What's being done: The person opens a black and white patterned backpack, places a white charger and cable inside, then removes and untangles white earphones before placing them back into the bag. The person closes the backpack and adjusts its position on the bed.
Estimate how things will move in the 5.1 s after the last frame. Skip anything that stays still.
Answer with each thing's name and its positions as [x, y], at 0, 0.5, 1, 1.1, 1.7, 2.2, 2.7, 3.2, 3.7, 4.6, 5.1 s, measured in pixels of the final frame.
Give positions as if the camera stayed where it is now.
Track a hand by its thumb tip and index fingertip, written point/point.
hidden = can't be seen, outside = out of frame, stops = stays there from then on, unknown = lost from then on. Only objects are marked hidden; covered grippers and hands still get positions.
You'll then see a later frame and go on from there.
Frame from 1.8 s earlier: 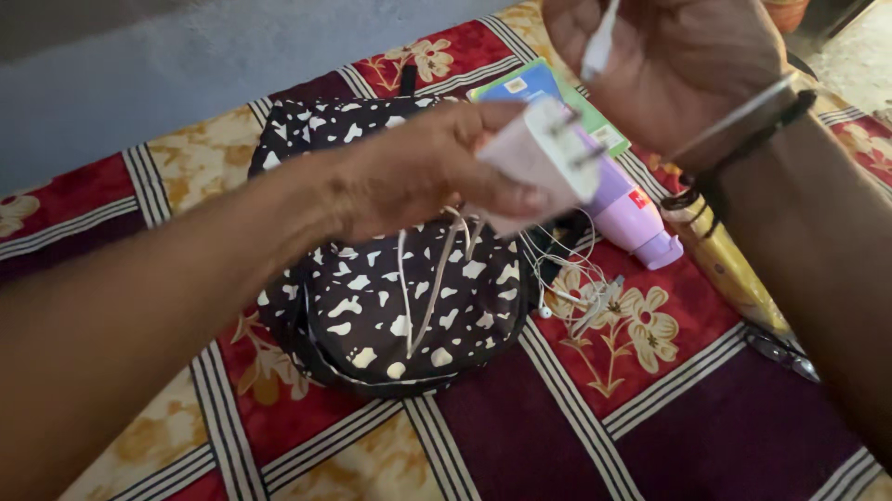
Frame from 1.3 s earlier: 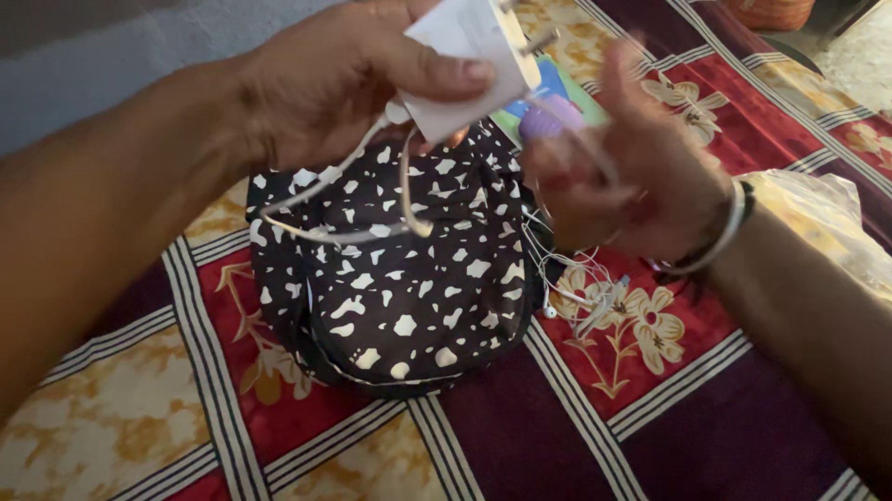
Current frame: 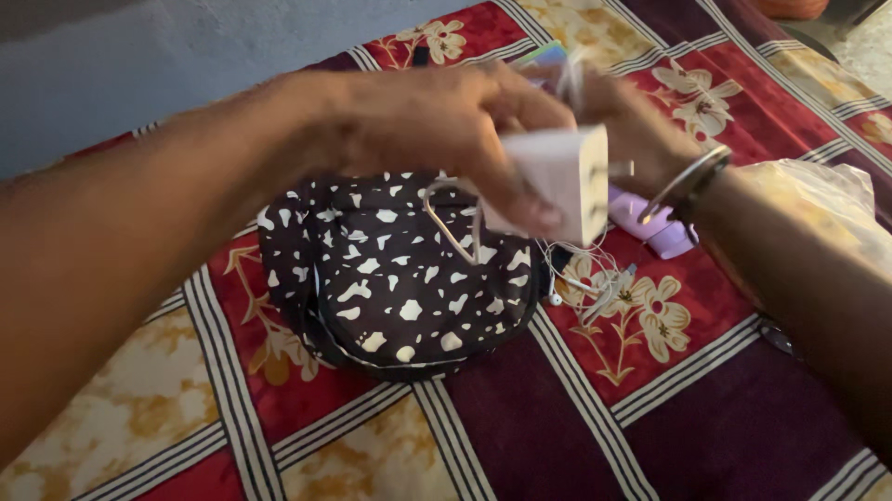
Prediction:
white charger with cable: [551, 184] [529, 42] [438, 90] [502, 144] [515, 41] [524, 141] [477, 206] [347, 304] [419, 311] hidden hidden
black and white patterned backpack: [399, 234] [399, 234] [399, 234] [399, 234] [399, 234] [399, 234] [399, 234] [380, 212] [331, 210] [325, 143] [342, 165]
left hand: [541, 219]/[575, 179] [508, 10]/[533, 18] [473, 136]/[453, 77] [514, 195]/[518, 129] [542, 0]/[531, 12] [553, 89]/[615, 41] [517, 172]/[517, 181] [376, 258]/[372, 287] [428, 261]/[430, 262] [337, 126]/[339, 138] [367, 174]/[361, 186]
right hand: [547, 88]/[523, 103] [574, 140]/[566, 215] outside outside [645, 44]/[564, 158] [685, 39]/[696, 141] [550, 86]/[557, 149] [463, 343]/[435, 307] [453, 116]/[460, 123] [463, 160]/[451, 159] [449, 229]/[441, 235]

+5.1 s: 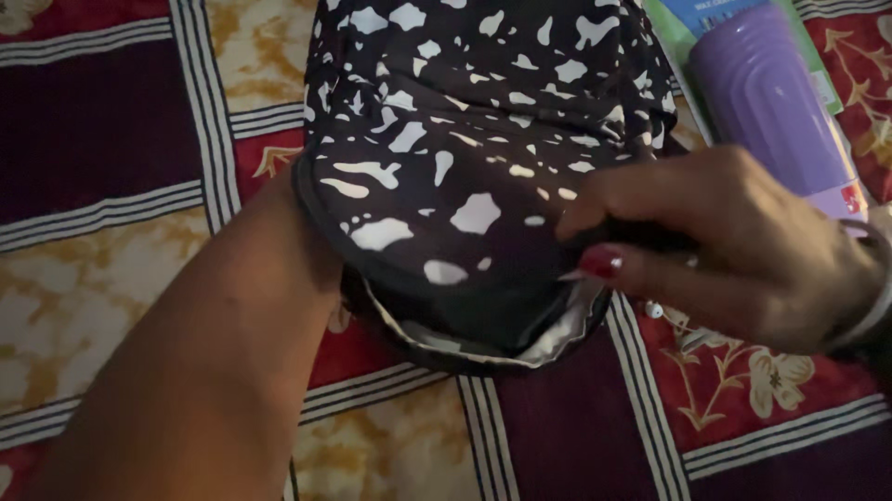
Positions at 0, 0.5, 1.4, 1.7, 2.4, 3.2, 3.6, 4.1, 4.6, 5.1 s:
black and white patterned backpack: [488, 146] [494, 208] [497, 119] [486, 85] [575, 180] hidden hidden hidden hidden hidden
white wired earphones: [655, 309] [655, 309] [655, 309] [655, 309] [655, 309] [848, 305] hidden outside outside hidden
left hand: [453, 103]/[440, 116] [466, 223]/[434, 217] [513, 115]/[501, 42] [509, 121]/[499, 50] [464, 181]/[448, 121] [528, 205]/[499, 143] outside outside outside outside
right hand: [600, 263]/[576, 262] [550, 325]/[536, 305] [527, 150]/[551, 73] [523, 165]/[550, 90] [633, 286]/[635, 226] [752, 270]/[743, 277] outside outside outside outside

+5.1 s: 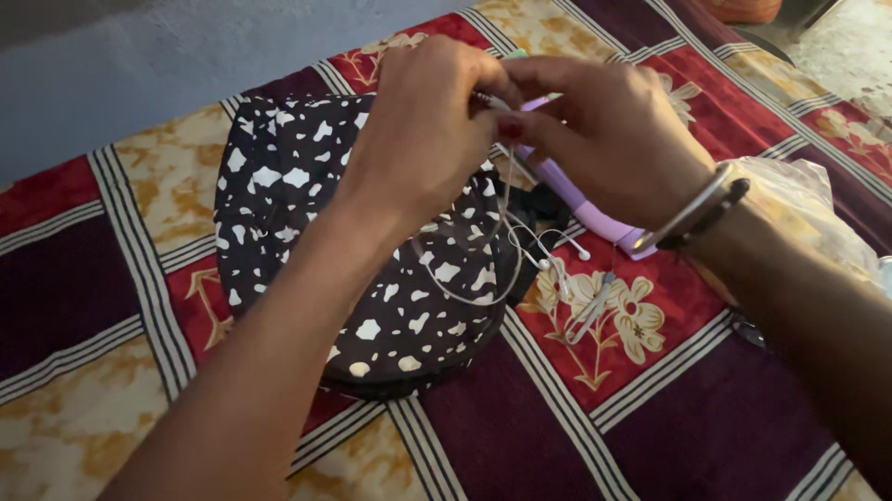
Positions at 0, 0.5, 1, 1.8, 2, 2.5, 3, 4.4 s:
white wired earphones: [505, 244] [501, 256] [496, 256] [435, 263] [424, 269] [418, 259] [421, 265] [434, 284]
left hand: [498, 109]/[517, 89] [510, 171]/[510, 190] [504, 143]/[493, 154] [430, 219]/[419, 168] [380, 247]/[373, 231] [380, 327]/[371, 321] [403, 290]/[406, 287] [423, 330]/[419, 327]
right hand: [503, 123]/[489, 73] [530, 129]/[538, 84] [584, 126]/[576, 153] [584, 177]/[575, 164] [489, 247]/[492, 242] [416, 290]/[400, 283] [427, 284]/[418, 299] [437, 305]/[437, 310]

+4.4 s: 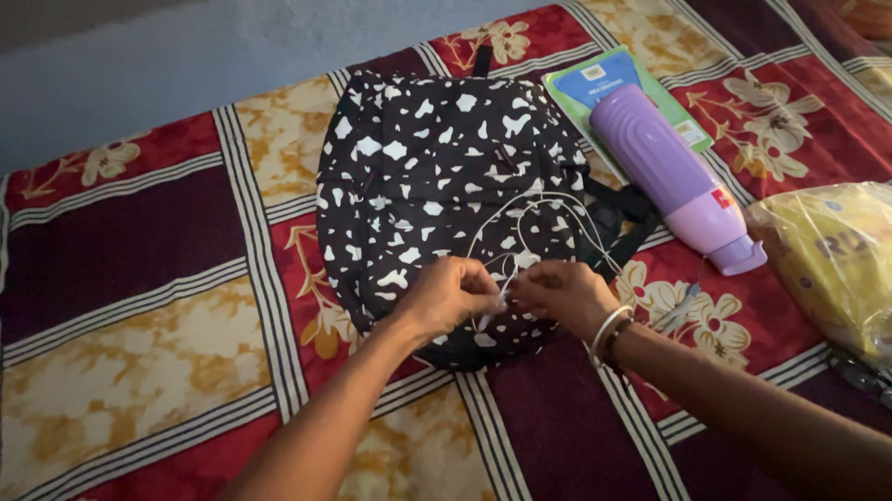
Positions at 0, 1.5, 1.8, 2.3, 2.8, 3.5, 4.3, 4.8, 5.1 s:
white wired earphones: [513, 264] [517, 266] [515, 275] [519, 270] [519, 285] [509, 273] [520, 280] [526, 275] [527, 280]
left hand: [504, 303]/[499, 300] [491, 264]/[487, 269] [487, 266]/[472, 257] [501, 258]/[506, 264] [501, 303]/[495, 305] [430, 224]/[442, 231] [482, 219]/[489, 235] [423, 201]/[426, 215] [430, 241]/[432, 236]
right hand: [516, 283]/[514, 288] [538, 273]/[525, 275] [545, 273]/[529, 277] [540, 268]/[529, 280] [565, 266]/[551, 277] [534, 282]/[527, 308] [536, 264]/[527, 278] [564, 243]/[561, 277] [555, 273]/[557, 281]

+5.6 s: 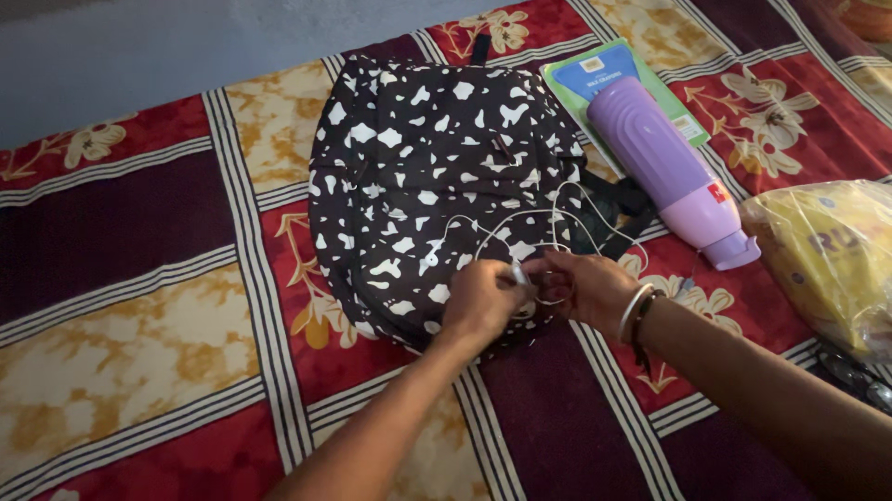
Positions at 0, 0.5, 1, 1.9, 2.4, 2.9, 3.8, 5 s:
left hand: [536, 285]/[529, 286] [482, 274]/[490, 271] [503, 282]/[504, 280] [486, 279]/[504, 281] [503, 273]/[504, 277] [499, 282]/[512, 283] [509, 277]/[504, 272] [501, 262]/[501, 265]
right hand: [552, 254]/[528, 275] [557, 249]/[554, 257] [529, 275]/[522, 269] [516, 289]/[520, 280] [534, 276]/[534, 281] [540, 264]/[527, 252] [529, 287]/[515, 268] [554, 263]/[561, 232]

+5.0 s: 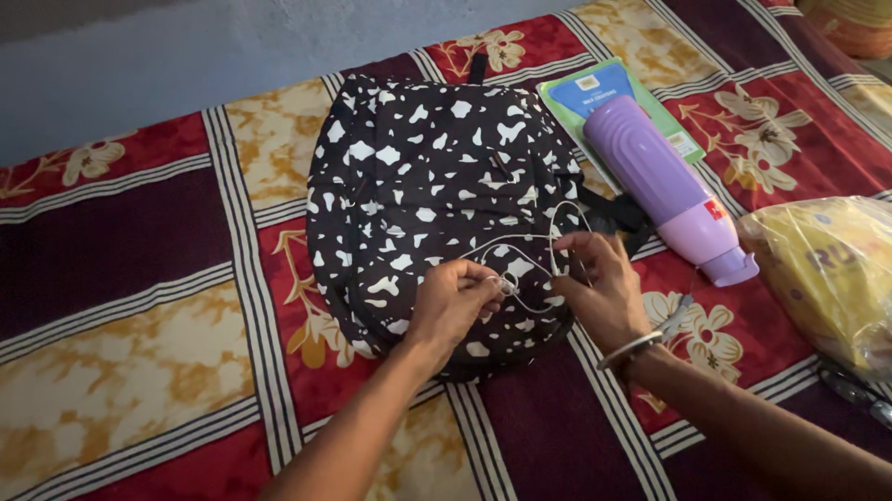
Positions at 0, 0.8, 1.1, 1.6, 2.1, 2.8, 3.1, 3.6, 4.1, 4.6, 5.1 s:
left hand: [500, 278]/[499, 281] [504, 279]/[510, 272] [480, 278]/[490, 271] [498, 289]/[494, 268] [507, 280]/[514, 277] [486, 260]/[493, 267] [470, 251]/[477, 259] [512, 272]/[513, 260] [501, 253]/[500, 251] [487, 242]/[481, 242] [439, 203]/[449, 207]
right hand: [553, 279]/[559, 247] [528, 283]/[525, 279] [540, 271]/[531, 278] [530, 296]/[523, 285] [517, 292]/[511, 299] [512, 302]/[510, 297] [511, 302]/[509, 305] [521, 298]/[510, 296] [513, 282]/[508, 264] [509, 297]/[498, 270] [531, 301]/[521, 281]

